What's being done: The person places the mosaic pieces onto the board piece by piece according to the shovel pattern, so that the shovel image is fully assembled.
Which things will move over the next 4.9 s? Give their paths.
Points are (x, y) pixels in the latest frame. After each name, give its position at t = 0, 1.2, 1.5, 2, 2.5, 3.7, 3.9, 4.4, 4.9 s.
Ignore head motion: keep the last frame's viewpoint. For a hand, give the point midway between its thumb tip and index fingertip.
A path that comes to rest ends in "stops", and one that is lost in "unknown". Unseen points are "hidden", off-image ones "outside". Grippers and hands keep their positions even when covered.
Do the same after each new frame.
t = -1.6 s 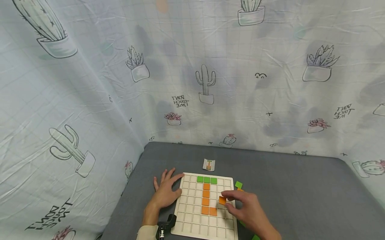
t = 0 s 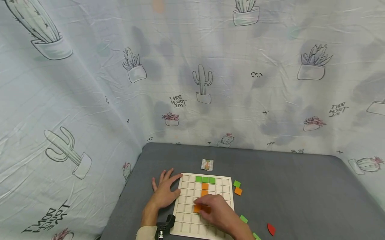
right hand: (194, 210) (205, 204) (221, 199) (244, 191) (252, 186) (237, 191) (237, 192) (239, 191) (241, 195)

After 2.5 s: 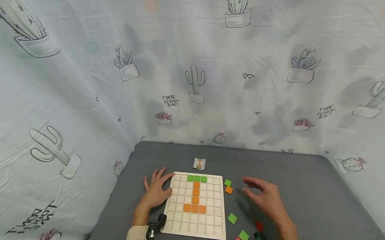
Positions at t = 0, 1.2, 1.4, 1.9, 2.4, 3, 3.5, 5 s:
orange square tile: (229, 190) (229, 190) (228, 190) (229, 190) (231, 193) (227, 204) (216, 210) (195, 217)
right hand: (242, 185) (228, 190) (228, 190) (230, 190) (231, 194) (227, 205) (216, 211) (192, 220)

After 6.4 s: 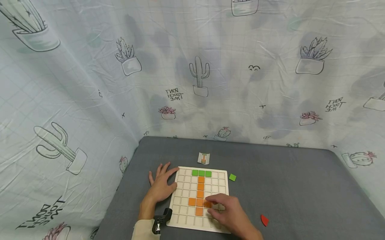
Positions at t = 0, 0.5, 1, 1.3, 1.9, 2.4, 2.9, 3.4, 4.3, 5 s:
green square tile: (233, 177) (233, 177) (233, 177) (233, 177) (233, 177) (232, 177) (232, 177) (232, 178) (215, 197) (199, 207)
right hand: (205, 208) (229, 188) (237, 176) (237, 174) (233, 176) (232, 176) (232, 178) (233, 178) (215, 198) (198, 209)

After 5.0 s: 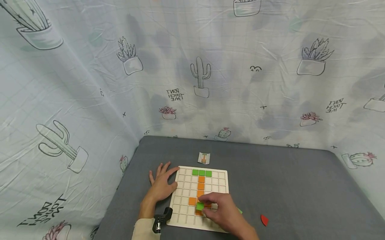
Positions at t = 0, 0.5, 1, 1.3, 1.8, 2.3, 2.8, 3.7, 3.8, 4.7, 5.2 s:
green square tile: (200, 206) (194, 209) stops
right hand: (199, 208) (190, 211) (188, 212) (188, 212) (191, 211) (211, 207) (233, 211) (237, 215) (237, 216) (238, 216) (241, 212)

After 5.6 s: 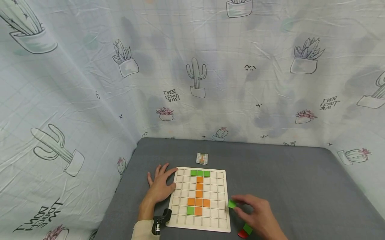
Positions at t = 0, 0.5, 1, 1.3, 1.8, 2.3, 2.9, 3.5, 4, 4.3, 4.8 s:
green square tile: (232, 204) (221, 204) (212, 208) (209, 210) (206, 212) stops
right hand: (231, 207) (220, 206) (211, 210) (207, 213) (205, 215) (203, 215) (211, 213) (232, 219) (251, 228) (252, 231) (247, 234)

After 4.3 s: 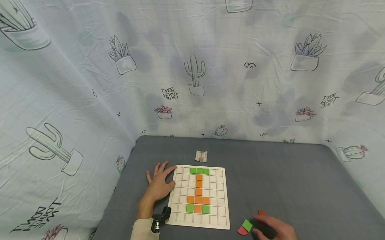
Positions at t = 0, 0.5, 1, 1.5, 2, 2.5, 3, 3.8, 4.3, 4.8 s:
green square tile: (247, 225) (247, 225) (247, 225) (247, 224) (247, 220) (233, 212) (216, 208) (201, 216) (198, 218) (197, 219)
right hand: (252, 228) (247, 231) (246, 229) (245, 228) (246, 225) (233, 214) (215, 211) (200, 218) (196, 222) (195, 223)

